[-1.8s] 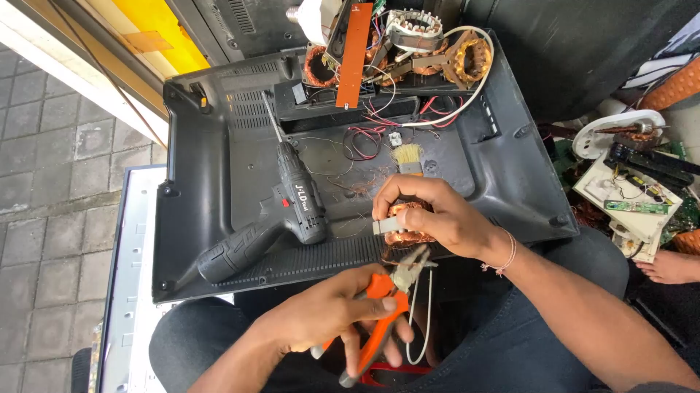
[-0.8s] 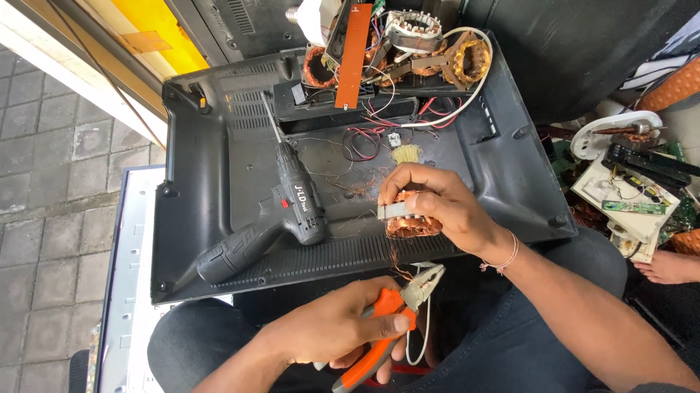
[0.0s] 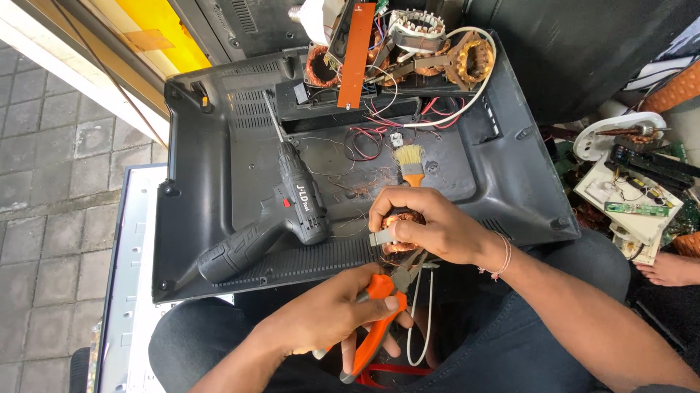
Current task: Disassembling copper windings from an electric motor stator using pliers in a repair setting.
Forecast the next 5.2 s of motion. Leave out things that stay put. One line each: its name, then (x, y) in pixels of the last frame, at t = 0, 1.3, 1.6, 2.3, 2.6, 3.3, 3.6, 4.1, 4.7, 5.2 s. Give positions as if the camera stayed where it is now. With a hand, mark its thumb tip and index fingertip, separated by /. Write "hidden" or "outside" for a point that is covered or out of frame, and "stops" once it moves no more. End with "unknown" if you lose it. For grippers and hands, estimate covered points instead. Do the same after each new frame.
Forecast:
orange-handled pliers: (387, 295) (361, 260) (391, 272) (398, 277) (397, 277) (390, 277) (405, 285) (398, 280) (390, 275) (408, 275)
square motor stator with copper windings: (400, 234) (431, 181) (430, 181) (420, 190) (416, 194) (418, 197) (423, 190) (417, 194) (425, 185) (423, 184)
left hand: (401, 301)/(395, 305) (377, 258)/(371, 286) (401, 282)/(413, 270) (416, 274)/(413, 287) (415, 272)/(411, 287) (413, 284)/(411, 280) (419, 291)/(424, 284) (417, 277)/(414, 286) (406, 279)/(408, 274) (422, 281)/(425, 272)
right hand: (395, 230)/(376, 234) (446, 147)/(427, 150) (447, 149)/(426, 153) (438, 159)/(418, 159) (429, 167)/(413, 164) (427, 160)/(405, 172) (438, 158)/(417, 163) (432, 164)/(414, 165) (444, 152)/(423, 154) (445, 156)/(422, 155)

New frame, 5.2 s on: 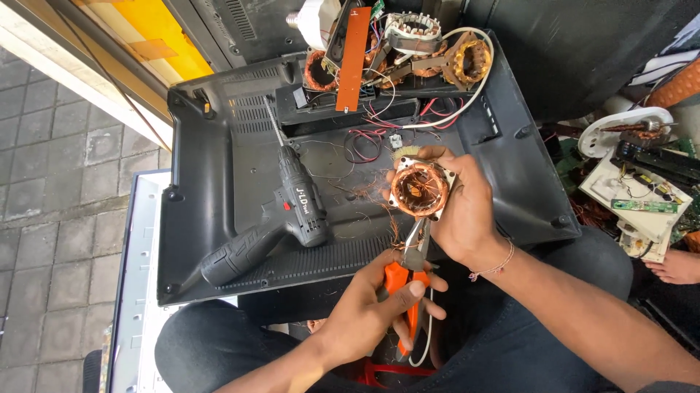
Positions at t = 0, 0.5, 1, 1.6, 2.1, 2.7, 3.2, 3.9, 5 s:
orange-handled pliers: (407, 277) (399, 275) (393, 277) (388, 280) (401, 287) (406, 282) (413, 294) (411, 283) (410, 290)
left hand: (421, 283)/(425, 274) (415, 278)/(413, 276) (407, 282)/(410, 275) (405, 284)/(401, 288) (415, 291)/(420, 289) (419, 283)/(425, 277) (432, 297)/(432, 295) (422, 287)/(434, 274) (425, 298)/(430, 286)
right hand: (443, 159)/(420, 158) (445, 163)/(422, 160) (434, 174)/(419, 169) (433, 172)/(418, 169) (446, 161)/(425, 159) (441, 162)/(419, 162) stops

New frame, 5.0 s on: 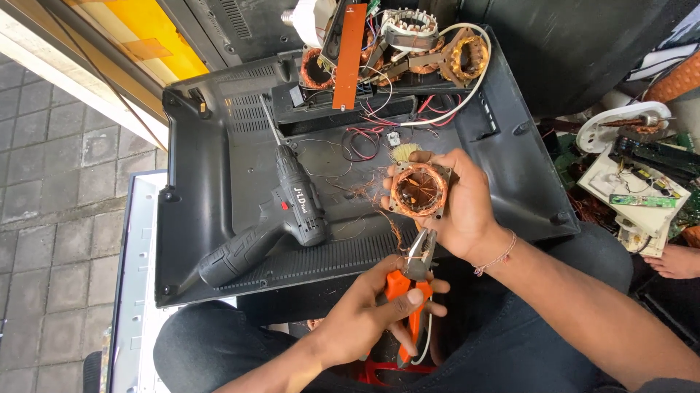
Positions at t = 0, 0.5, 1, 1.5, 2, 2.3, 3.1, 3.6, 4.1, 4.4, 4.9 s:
orange-handled pliers: (408, 287) (403, 281) (406, 280) (412, 297) (407, 282) (404, 280) (407, 282) (409, 282) (407, 284) (408, 295) (418, 312)
left hand: (422, 295)/(427, 283) (422, 280)/(421, 281) (421, 283)/(424, 276) (432, 303)/(431, 299) (421, 286)/(427, 273) (422, 282)/(423, 277) (421, 283)/(432, 271) (426, 287)/(434, 273) (430, 287)/(431, 282) (437, 298)/(432, 298) (445, 322)/(435, 326)

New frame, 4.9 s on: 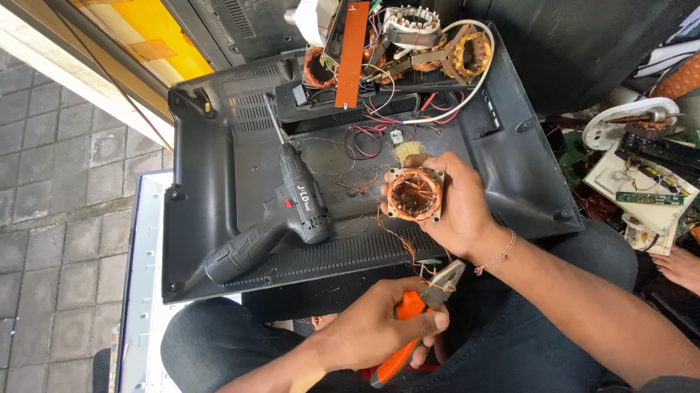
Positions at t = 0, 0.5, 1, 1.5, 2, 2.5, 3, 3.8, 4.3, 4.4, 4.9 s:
orange-handled pliers: (420, 309) (407, 287) (403, 280) (418, 285) (420, 281) (410, 283) (413, 280) (421, 282) (411, 279) stops
square motor stator with copper windings: (416, 194) (420, 187) (424, 181) (423, 183) (422, 186) (419, 189) (419, 187) stops
left hand: (447, 319)/(437, 323) (425, 292)/(437, 282) (419, 279)/(438, 271) (436, 296)/(446, 273) (433, 284)/(448, 270) (433, 277)/(434, 284) (429, 272)/(441, 275) (430, 278)/(449, 272) (424, 277)/(440, 271) stops
right hand: (428, 164)/(408, 165) (440, 157)/(419, 158) (450, 156)/(433, 151) (448, 158)/(429, 155) (446, 159)/(426, 157) (443, 160)/(422, 157) (442, 160)/(422, 158) (432, 162)/(396, 169) (431, 163)/(393, 174) stops

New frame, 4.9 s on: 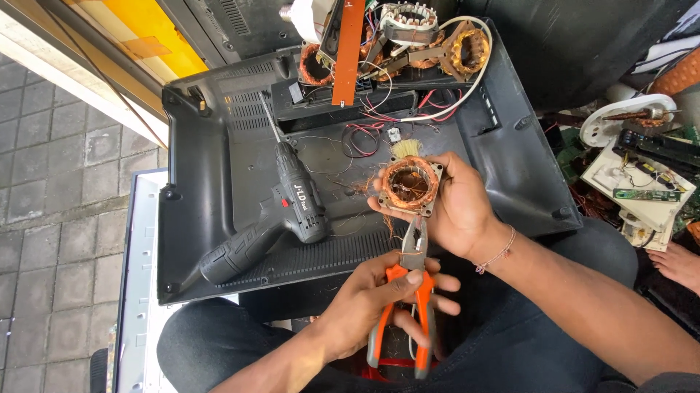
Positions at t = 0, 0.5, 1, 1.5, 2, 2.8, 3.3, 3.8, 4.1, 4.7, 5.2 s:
orange-handled pliers: (408, 279) (403, 282) (402, 287) (401, 289) (401, 299) (403, 288) (403, 292) (398, 294) (399, 297) (395, 288) (396, 288)
left hand: (418, 272)/(438, 271) (418, 273)/(432, 278) (420, 277)/(431, 286) (420, 279)/(432, 286) (425, 290)/(425, 301) (425, 280)/(432, 285) (431, 287)/(430, 291) (432, 291)/(424, 299) (433, 292)/(425, 301) (421, 279)/(421, 286) (420, 279)/(425, 277)
right hand: (428, 159)/(388, 172) (431, 161)/(399, 170) (432, 165)/(400, 172) (432, 167)/(402, 172) (429, 166)/(401, 175) (428, 166)/(395, 176) (426, 167)/(394, 175) (428, 165)/(402, 175) stops

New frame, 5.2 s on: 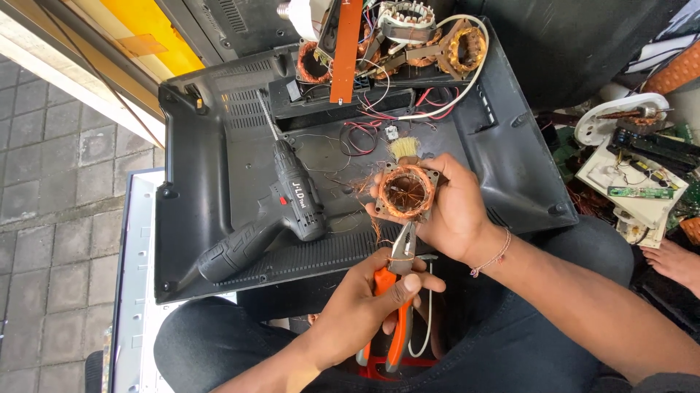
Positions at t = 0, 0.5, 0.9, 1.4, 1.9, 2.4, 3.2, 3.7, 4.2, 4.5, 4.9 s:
orange-handled pliers: (394, 283) (401, 287) (383, 279) (374, 264) (324, 227) (345, 243) (332, 256) (352, 251) (344, 246) stops
square motor stator with copper windings: (407, 192) (411, 186) (414, 181) (404, 194) (407, 191) (395, 209) (396, 212) (392, 212) (390, 216) (392, 218) (400, 213)
left hand: (418, 274)/(422, 272) (424, 289)/(433, 274) (419, 276)/(416, 258) (404, 250)/(405, 269) (335, 209)/(342, 192) (380, 230)/(369, 220) (363, 232)/(353, 239) (392, 240)/(365, 233) (374, 229)/(358, 236) (369, 232)/(362, 247) (372, 230)/(375, 238)
right hand: (422, 163)/(400, 169) (429, 158)/(406, 163) (436, 154)/(417, 155) (425, 167)/(407, 164) (426, 163)/(409, 164) (410, 189)/(399, 177) (405, 190)/(397, 182) (403, 193)/(393, 183) (402, 200)/(392, 188) (401, 195)/(392, 185) (407, 181)/(398, 177)

